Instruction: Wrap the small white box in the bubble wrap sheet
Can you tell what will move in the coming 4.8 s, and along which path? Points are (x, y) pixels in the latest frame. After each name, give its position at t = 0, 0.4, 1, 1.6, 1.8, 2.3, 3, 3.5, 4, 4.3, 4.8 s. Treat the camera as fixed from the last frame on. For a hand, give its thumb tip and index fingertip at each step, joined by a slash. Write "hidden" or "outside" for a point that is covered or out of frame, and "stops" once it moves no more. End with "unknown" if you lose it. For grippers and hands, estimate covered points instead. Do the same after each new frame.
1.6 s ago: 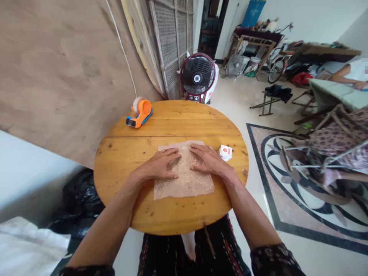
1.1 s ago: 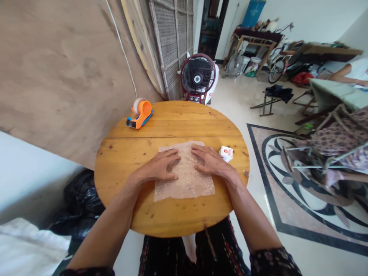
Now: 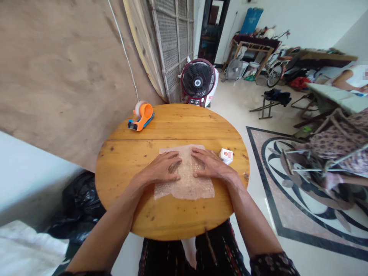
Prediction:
small white box: (227, 156) (227, 156) (227, 156) (227, 156) (225, 158) (223, 164) (186, 171) (183, 168) stops
left hand: (178, 178)/(182, 161) (178, 178)/(181, 159) (176, 177)/(186, 166) (176, 179)/(185, 172) (176, 178)/(185, 172) (176, 179)/(186, 171) (176, 180)/(186, 157) stops
right hand: (194, 176)/(190, 154) (193, 174)/(190, 151) (194, 173)/(191, 153) (208, 174)/(203, 159) (224, 167)/(223, 150) (221, 173)/(221, 160) (187, 181)/(184, 170) (185, 177)/(181, 155) (185, 176)/(179, 159) stops

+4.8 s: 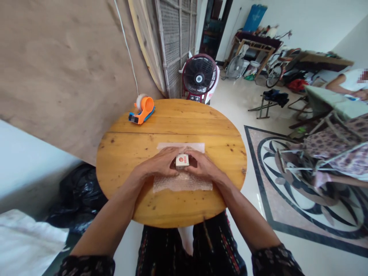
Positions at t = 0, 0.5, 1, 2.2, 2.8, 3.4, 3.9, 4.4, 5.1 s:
bubble wrap sheet: (182, 169) (183, 168) (184, 167) (182, 165) (181, 159) stops
left hand: (178, 174)/(188, 149) (179, 173)/(188, 149) (182, 167)/(189, 147) (180, 167)/(187, 158) (180, 165)/(189, 156) (179, 162)/(186, 155) unknown
right hand: (186, 169)/(181, 154) (188, 169)/(183, 151) (189, 168)/(187, 146) (191, 186)/(188, 185) (190, 163)/(187, 164) (189, 159)/(185, 155) (189, 156)/(187, 157) (187, 154)/(187, 157) (186, 152)/(188, 154)

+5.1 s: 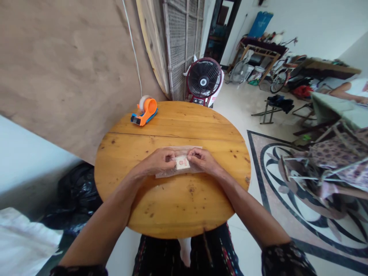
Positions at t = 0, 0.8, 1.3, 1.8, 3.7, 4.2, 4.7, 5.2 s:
right hand: (187, 157)/(189, 160) (187, 153)/(189, 157) (188, 154)/(185, 154) (183, 161)/(183, 160) (182, 161)/(177, 156) (183, 161)/(174, 158) (183, 162)/(175, 158) (182, 161)/(176, 154)

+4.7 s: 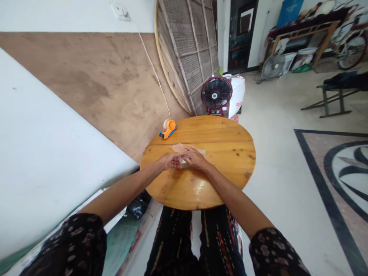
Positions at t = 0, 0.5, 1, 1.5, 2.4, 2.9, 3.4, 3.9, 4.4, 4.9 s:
right hand: (186, 159)/(180, 156) (185, 158)/(181, 153) (185, 158)/(184, 154) (185, 152)/(182, 150) (190, 144)/(188, 140) unknown

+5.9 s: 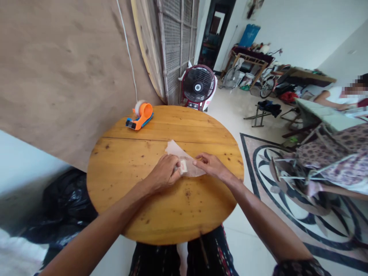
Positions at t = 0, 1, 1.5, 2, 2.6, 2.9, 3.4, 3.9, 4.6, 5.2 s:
bubble wrap sheet: (185, 161) (178, 159) (177, 158) (176, 157) (174, 156) (173, 157) (174, 154) (174, 157) (174, 155) (178, 158)
left hand: (178, 171)/(179, 169) (178, 171)/(178, 169) (179, 170)/(182, 170) (178, 171)/(183, 153) (178, 170)/(178, 155) (177, 171)/(174, 170) stops
right hand: (193, 161)/(195, 161) (182, 157)/(189, 164) (180, 156)/(185, 165) (178, 158)/(183, 167) (186, 168)/(178, 170) (183, 170)/(178, 170) (182, 171)/(178, 166) (183, 153)/(182, 151) (174, 143)/(175, 144) (178, 144)/(176, 144)

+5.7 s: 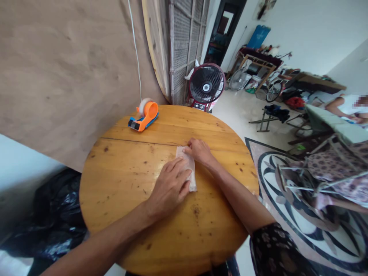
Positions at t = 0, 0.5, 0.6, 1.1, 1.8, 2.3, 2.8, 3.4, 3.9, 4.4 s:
bubble wrap sheet: (187, 167) (187, 167) (187, 167) (187, 167) (188, 166) (187, 166) (189, 172) (190, 180) (187, 186) (188, 189)
left hand: (186, 180)/(192, 174) (186, 180)/(192, 174) (186, 180)/(192, 174) (186, 180)/(192, 173) (187, 180)/(191, 174) (187, 180)/(191, 174) (186, 182)/(190, 174) (184, 182)/(176, 167) (179, 184)/(185, 174) (177, 189)/(183, 183)
right hand: (185, 150)/(188, 145) (186, 151)/(188, 151) (186, 150)/(188, 150) (186, 149)/(185, 145) (187, 145)/(188, 145) (185, 146)/(186, 146) (189, 158)/(190, 159) (192, 175)/(193, 177) (192, 193)/(186, 190) (194, 201)/(182, 195)

